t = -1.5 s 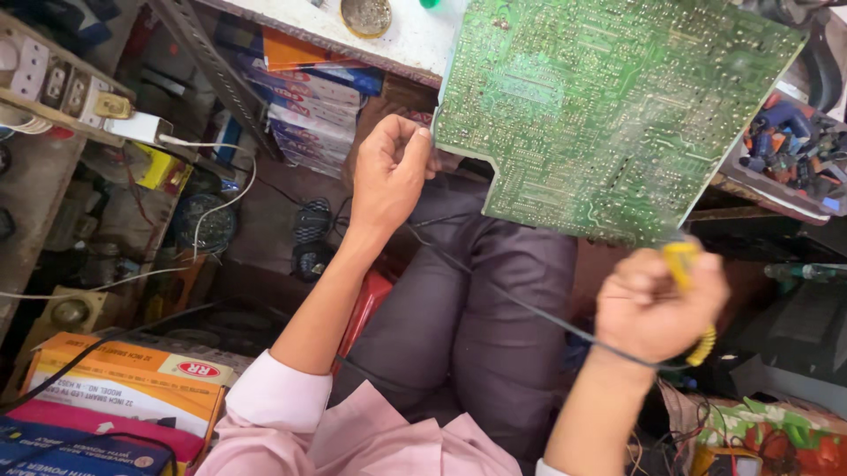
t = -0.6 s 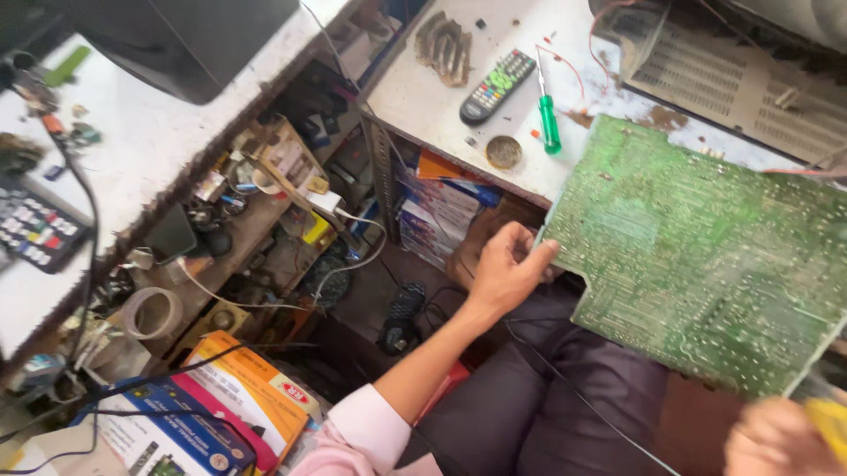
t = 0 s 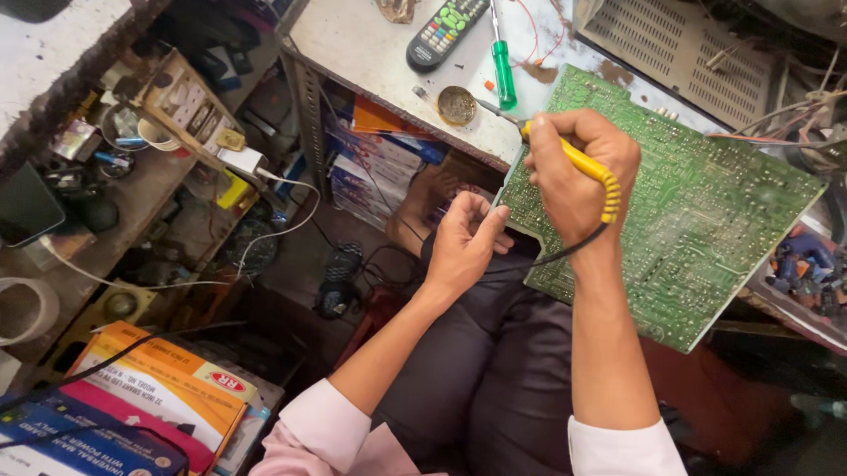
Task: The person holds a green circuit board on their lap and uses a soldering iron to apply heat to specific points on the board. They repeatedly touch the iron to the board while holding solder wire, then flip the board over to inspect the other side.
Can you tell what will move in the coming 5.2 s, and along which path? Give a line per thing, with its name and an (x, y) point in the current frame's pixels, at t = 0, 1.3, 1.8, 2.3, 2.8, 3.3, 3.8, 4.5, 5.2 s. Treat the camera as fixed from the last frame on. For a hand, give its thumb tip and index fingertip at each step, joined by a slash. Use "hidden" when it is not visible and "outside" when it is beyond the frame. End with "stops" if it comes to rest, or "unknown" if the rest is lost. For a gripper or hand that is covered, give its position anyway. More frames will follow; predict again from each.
green circuit board: (662, 212) (645, 209) (646, 210) (647, 210) (646, 211) (646, 207) (646, 212) (666, 224) (666, 224)
yellow soldering iron: (556, 144) (570, 317) (586, 321) (577, 320) (576, 321) (754, 365) (705, 342) (556, 203) outside
left hand: (504, 209)/(493, 217) (497, 210)/(491, 216) (497, 210)/(492, 216) (497, 210)/(490, 217) (496, 211)/(489, 217) (519, 212)/(489, 218) (493, 211)/(485, 214) (497, 248)/(504, 218) (359, 15)/(338, 13)
right hand: (539, 117)/(534, 125) (571, 311)/(578, 296) (590, 321)/(595, 308) (580, 320)/(584, 307) (577, 319)/(583, 304) (789, 379)/(749, 384) (714, 351)/(698, 352) (518, 205)/(561, 172) (440, 285)/(445, 266)

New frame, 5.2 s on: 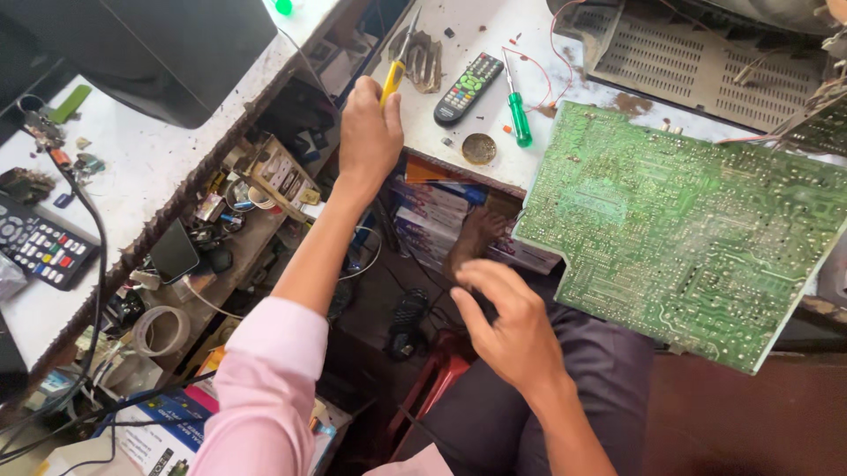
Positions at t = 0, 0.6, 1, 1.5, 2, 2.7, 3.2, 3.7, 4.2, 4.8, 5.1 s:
green circuit board: (682, 231) (682, 231) (682, 231) (682, 231) (682, 231) (682, 231) (682, 231) (682, 231) (681, 226) (668, 251) (728, 365)
yellow soldering iron: (393, 77) (398, 96) (399, 103) (401, 115) stops
small electronic component: hidden hidden hidden hidden (578, 353) (544, 345) (546, 354) (623, 337) (783, 326) hidden hidden
left hand: (394, 92)/(379, 93) (390, 97)/(381, 91) (403, 188)/(402, 179) (452, 247)/(446, 241) (570, 352)/(575, 341) (531, 333)/(539, 333) (537, 339)/(538, 340) (541, 295)/(530, 291) (559, 173)/(540, 147) (614, 306)/(664, 193) outside
right hand: (460, 294)/(465, 277) (634, 342)/(636, 340) outside outside (580, 361)/(584, 348) (556, 354)/(553, 342) (559, 356)/(557, 353) (633, 348)/(630, 329) (792, 333)/(785, 328) (711, 337)/(701, 324) (681, 315)/(669, 301)

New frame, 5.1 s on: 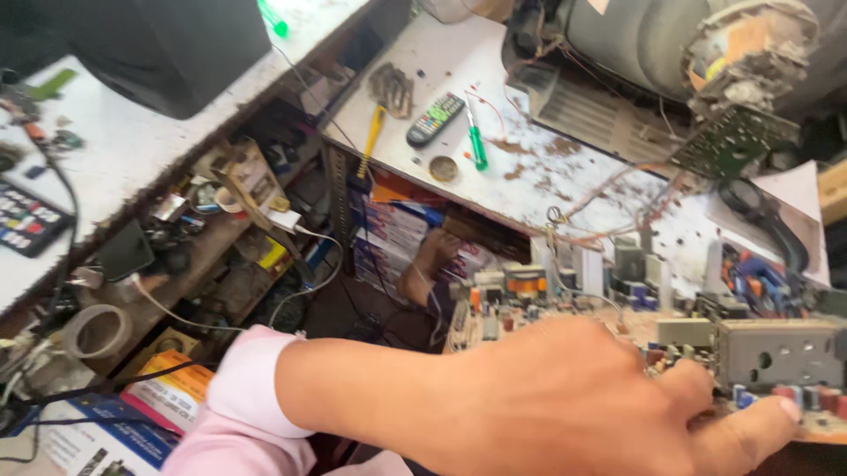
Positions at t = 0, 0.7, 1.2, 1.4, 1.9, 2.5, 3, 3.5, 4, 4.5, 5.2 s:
green circuit board: (635, 331) (576, 345) (587, 325) (590, 320) (539, 331) (541, 359) (541, 347) (539, 347) (545, 352) (552, 357) (553, 358)
small electronic component: hidden hidden hidden hidden (695, 443) (663, 450) (630, 471) (598, 457) (585, 433) (581, 427) (580, 427)
left hand: (677, 442)/(779, 393) outside/(734, 433) (696, 403)/(727, 357) (692, 411)/(724, 368) (609, 446)/(619, 406) (501, 443)/(501, 433) (532, 422)/(533, 420) (568, 444)/(530, 399) (567, 436)/(528, 392) (568, 436)/(531, 399) (569, 434)/(531, 398)
right hand: (605, 317)/(595, 305) (631, 370)/(619, 357) (640, 373)/(628, 360) (643, 394)/(631, 381) (700, 444)/(698, 436) (670, 456)/(672, 450) outside/(645, 469) (608, 468)/(612, 463) (587, 439)/(596, 437) stops

